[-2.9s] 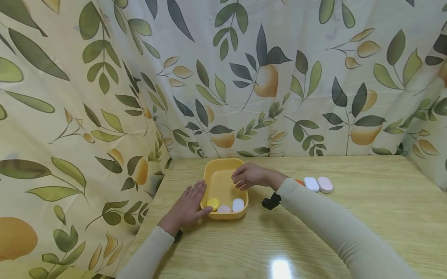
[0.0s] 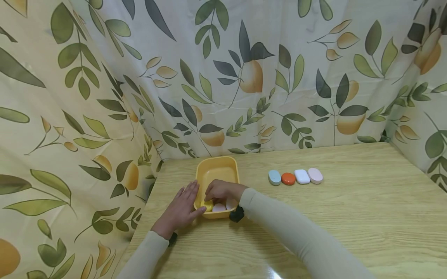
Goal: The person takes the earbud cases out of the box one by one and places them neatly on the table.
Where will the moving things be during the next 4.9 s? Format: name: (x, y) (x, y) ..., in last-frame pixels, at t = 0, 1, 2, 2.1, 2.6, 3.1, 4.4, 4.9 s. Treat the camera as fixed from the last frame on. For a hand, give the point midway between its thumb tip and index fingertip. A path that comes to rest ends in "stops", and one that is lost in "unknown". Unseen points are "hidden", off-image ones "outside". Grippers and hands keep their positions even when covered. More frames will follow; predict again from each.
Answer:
round yellow earbud case: (207, 205) (208, 208) (209, 197) (209, 195) (213, 191) (218, 186) (239, 185) (250, 186)
right hand: (213, 199) (211, 204) (215, 192) (216, 191) (219, 187) (224, 181) (247, 180) (257, 181)

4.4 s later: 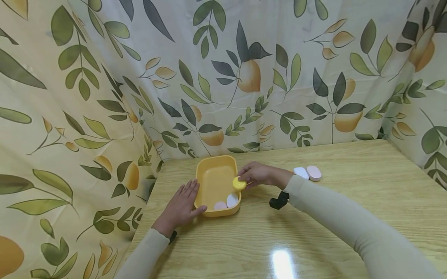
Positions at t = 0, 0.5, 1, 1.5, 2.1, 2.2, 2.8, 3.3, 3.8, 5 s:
round yellow earbud case: (239, 184) (249, 184) (259, 190) (267, 191) (274, 193) (274, 193) (280, 194) stops
right hand: (246, 179) (256, 179) (266, 186) (274, 187) (281, 189) (281, 189) (287, 189) stops

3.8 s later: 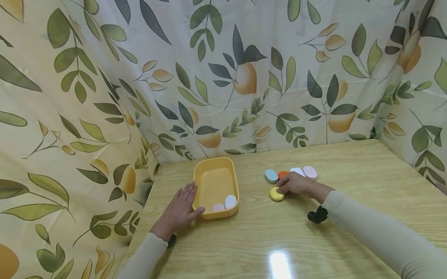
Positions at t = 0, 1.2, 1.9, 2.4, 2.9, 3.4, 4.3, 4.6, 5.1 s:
right hand: (284, 190) (284, 190) (284, 182) (275, 177) (260, 171) (246, 171) (227, 178) (222, 185) (221, 189)

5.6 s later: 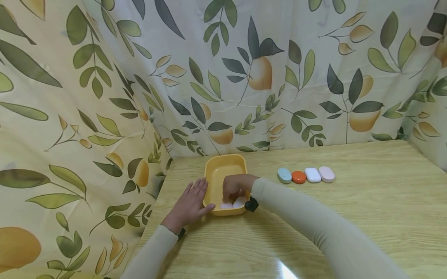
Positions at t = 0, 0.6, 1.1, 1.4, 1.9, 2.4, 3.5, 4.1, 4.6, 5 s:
white oval earbud case: (239, 202) (233, 205) (231, 205) (225, 202) (224, 198) (223, 194) (234, 185) (240, 184) (248, 184) (256, 183)
round pink earbud case: (226, 205) (216, 204) stops
right hand: (235, 199) (231, 206) (232, 206) (230, 201) (229, 196) (229, 192) (240, 184) (246, 182) (254, 181) (262, 180)

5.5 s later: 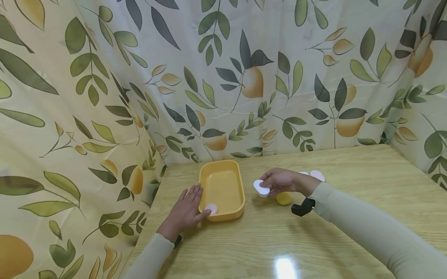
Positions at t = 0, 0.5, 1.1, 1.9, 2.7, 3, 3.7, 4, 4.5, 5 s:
white oval earbud case: (262, 188) (269, 187) (278, 187) (287, 190) (293, 193) (295, 193) (299, 194) stops
right hand: (267, 185) (275, 184) (283, 184) (293, 187) (300, 190) (301, 190) (304, 191) stops

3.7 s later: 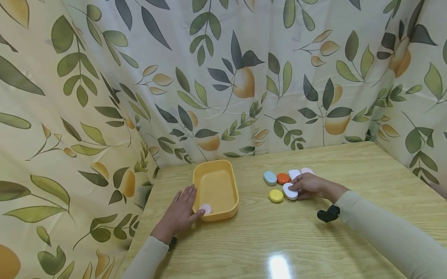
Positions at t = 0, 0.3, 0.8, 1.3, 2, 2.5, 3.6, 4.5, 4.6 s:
right hand: (296, 188) (296, 189) (297, 190) (297, 191) (297, 183) (280, 177) (241, 173) (221, 184) (220, 187)

